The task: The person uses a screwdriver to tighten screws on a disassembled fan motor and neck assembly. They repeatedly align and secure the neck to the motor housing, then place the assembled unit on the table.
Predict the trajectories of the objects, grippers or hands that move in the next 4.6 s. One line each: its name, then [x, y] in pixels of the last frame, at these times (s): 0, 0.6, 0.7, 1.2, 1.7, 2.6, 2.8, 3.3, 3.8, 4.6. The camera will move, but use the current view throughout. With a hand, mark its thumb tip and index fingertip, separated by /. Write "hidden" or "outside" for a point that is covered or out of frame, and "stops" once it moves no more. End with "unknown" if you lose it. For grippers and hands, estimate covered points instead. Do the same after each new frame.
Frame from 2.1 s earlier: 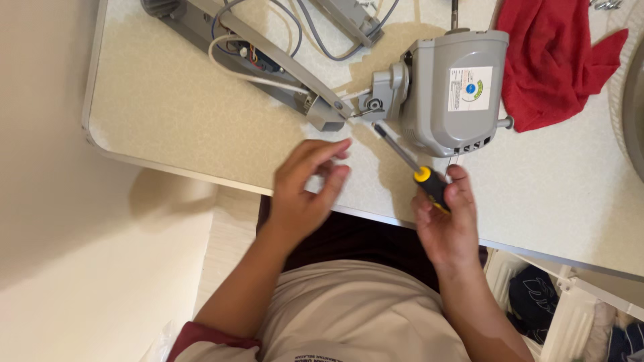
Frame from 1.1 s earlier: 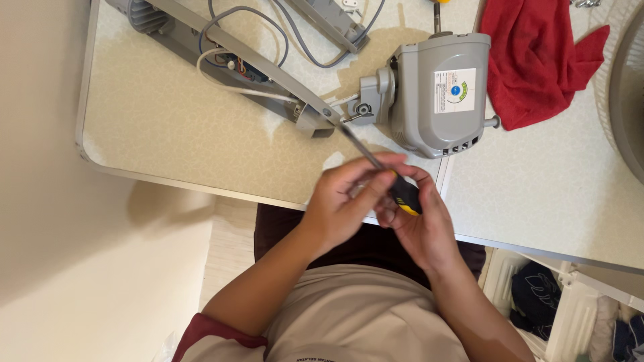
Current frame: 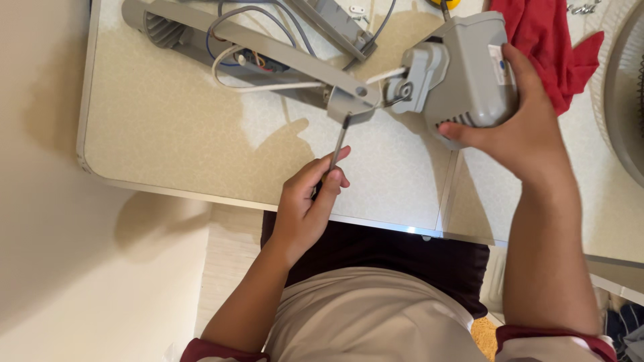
black and yellow screwdriver: [328, 173] [345, 162] [348, 170] [357, 182] [360, 174] [356, 169] [354, 168] [347, 172] [343, 176] [331, 167]
gray fan motor housing: [465, 80] [461, 90] [460, 90] [462, 90] [459, 89] [456, 87] [454, 87] stops
long gray fan neck with buttons: [252, 56] [256, 66] [254, 68] [268, 66] stops
left hand: [341, 173]/[347, 147] [357, 162]/[364, 135] [361, 169]/[370, 142] [369, 182]/[374, 143] [371, 179]/[378, 148] [363, 186]/[374, 143] [360, 185]/[372, 140] [349, 189]/[369, 143] [339, 192]/[367, 141] [346, 173]/[367, 131]
right hand: [443, 135]/[505, 48] [466, 140]/[485, 59] [468, 141]/[485, 61] [468, 139]/[477, 64] [469, 138]/[474, 61] [460, 139]/[474, 58] [460, 137]/[474, 60] [456, 140]/[473, 60] [455, 139]/[473, 59] [457, 133]/[475, 53]

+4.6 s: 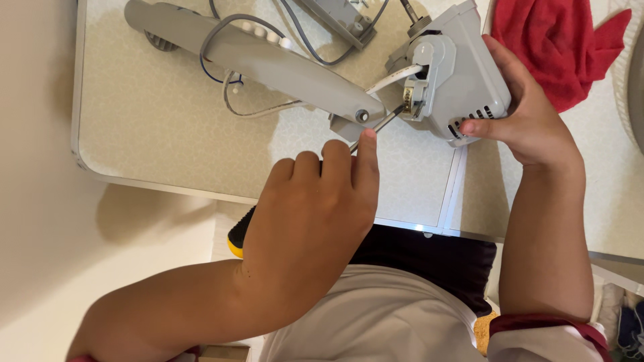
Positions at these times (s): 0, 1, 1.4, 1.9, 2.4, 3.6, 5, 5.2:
black and yellow screwdriver: [322, 173] [316, 164] [315, 168] [313, 160] [314, 158] [325, 158] [349, 184] [350, 188]
left hand: [338, 180]/[361, 134] [335, 163]/[366, 117] [330, 171]/[362, 124] [331, 164]/[362, 116] [332, 160]/[363, 112] [333, 162]/[371, 118] [344, 203]/[367, 156] [355, 205]/[369, 160]
right hand: [462, 131]/[482, 43] [457, 132]/[483, 41] [457, 131]/[482, 39] [457, 134]/[482, 41] [456, 134]/[481, 41] [453, 138]/[479, 42] stops

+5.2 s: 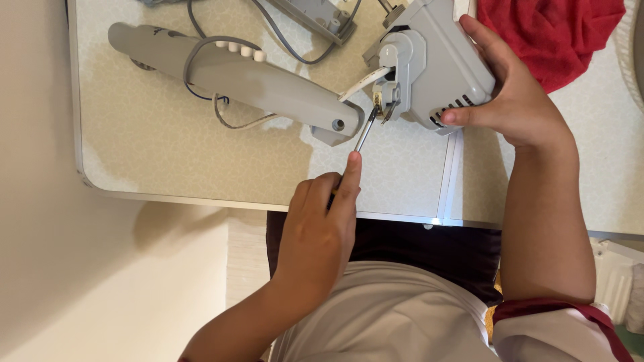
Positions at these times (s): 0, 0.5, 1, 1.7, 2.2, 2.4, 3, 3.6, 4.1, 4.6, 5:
black and yellow screwdriver: [340, 182] [338, 191] [334, 199] [342, 197] [351, 194] [352, 198] [353, 189] [351, 192] [344, 195] [345, 198] [351, 203]
left hand: [349, 199]/[354, 152] [357, 199]/[355, 158] [357, 204]/[355, 166] [353, 195]/[361, 157] [348, 183]/[362, 156] [349, 187]/[365, 160] [351, 178]/[367, 150] [350, 180]/[365, 154] [344, 181]/[364, 159] [345, 185]/[365, 165] [369, 208]/[372, 179]

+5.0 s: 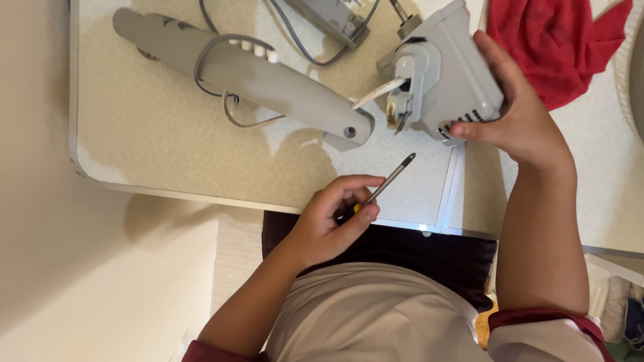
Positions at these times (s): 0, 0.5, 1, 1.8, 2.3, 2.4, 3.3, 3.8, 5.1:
black and yellow screwdriver: [360, 206] [350, 184] [357, 177] [407, 172] [449, 175] [454, 177] [459, 155] [470, 163] [470, 163]
gray fan motor housing: [448, 74] [439, 78] [434, 77] [455, 74] stops
long gray fan neck with buttons: [245, 76] [220, 91] [225, 85] [258, 61] [258, 61] [258, 61] [258, 61] [258, 61] [256, 109]
tiny metal screw: hidden hidden hidden [452, 133] [495, 144] [504, 147] [533, 162] [508, 159] [419, 195]
left hand: [377, 211]/[382, 182] [356, 186]/[362, 159] [364, 178]/[368, 151] [395, 174]/[413, 152] [422, 178]/[452, 160] [427, 179]/[459, 160] [460, 166]/[474, 152] [368, 190]/[380, 172] [328, 179]/[353, 148]
right hand: [452, 137]/[478, 39] [439, 148]/[478, 49] [435, 147]/[480, 52] [445, 152]/[473, 132] [486, 153]/[501, 146] [500, 152]/[514, 142] [534, 168]/[536, 152] [509, 164]/[510, 157] [415, 193]/[422, 190]

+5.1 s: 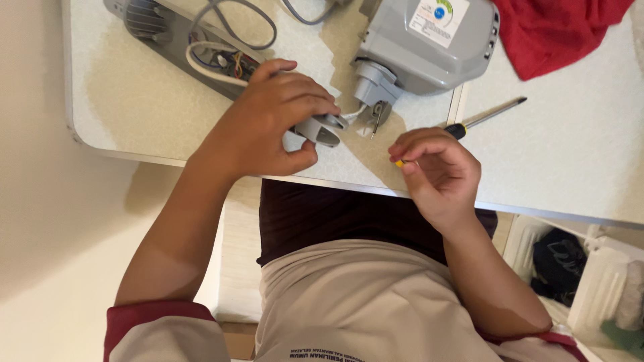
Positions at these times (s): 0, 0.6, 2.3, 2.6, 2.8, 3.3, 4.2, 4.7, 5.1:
gray fan motor housing: [428, 38] [428, 38] [419, 27] [409, 10] [405, 2] outside outside outside outside
long gray fan neck with buttons: [226, 68] [243, 64] stops
tiny metal screw: [406, 163] [377, 148] [424, 140] [429, 133] [425, 128] [407, 88] [405, 68] [408, 57] [408, 57]
left hand: [312, 147]/[334, 113] [309, 140]/[336, 112] [406, 74]/outside [409, 35]/outside [413, 12]/outside [419, 0]/outside [424, 5]/outside outside outside
right hand: [402, 161]/[408, 157] [379, 152]/[383, 145] [424, 139]/[428, 138] [429, 133]/[434, 130] [426, 128]/[431, 122] [410, 86]/[421, 81] [410, 72]/[417, 62] [415, 59]/[420, 49] [414, 61]/[421, 47]

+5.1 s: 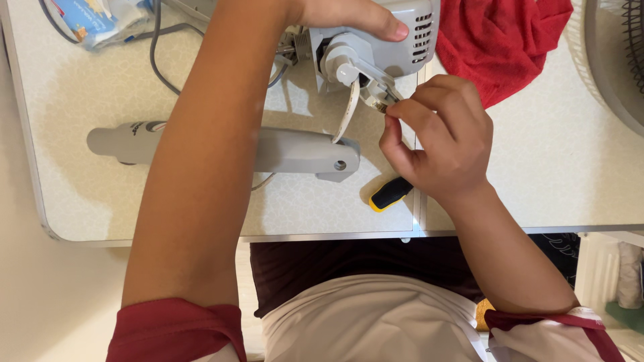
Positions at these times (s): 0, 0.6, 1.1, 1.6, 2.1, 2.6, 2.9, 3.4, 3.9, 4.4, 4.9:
gray fan motor housing: [375, 36] [371, 36] [369, 36] [367, 37] [368, 35] [370, 36] [376, 37] [366, 45] [368, 59] [409, 55] [434, 54]
long gray fan neck with buttons: [227, 150] [227, 150] [227, 150] [227, 150] [227, 150] [227, 150] [227, 150] [227, 150] [227, 150] [227, 150] [192, 153]
left hand: [393, 39]/[351, 14] [388, 34]/[356, 15] [388, 33]/[360, 14] [387, 33]/[358, 10] [388, 33]/[355, 7] [389, 33]/[355, 6] [394, 37]/[358, 11] [385, 54]/outside [361, 102]/outside [355, 148]/[358, 32] [280, 164]/[289, 128]
right hand: [392, 110]/[399, 105] [388, 109]/[408, 88] [382, 115]/[411, 89] [380, 123]/[433, 91] [380, 130]/[389, 112] [395, 127]/[417, 111] [469, 48]/[476, 20] [445, 22]/[400, 36] [432, 7]/[378, 23] [466, 46]/[416, 31] [516, 71]/[456, 35]

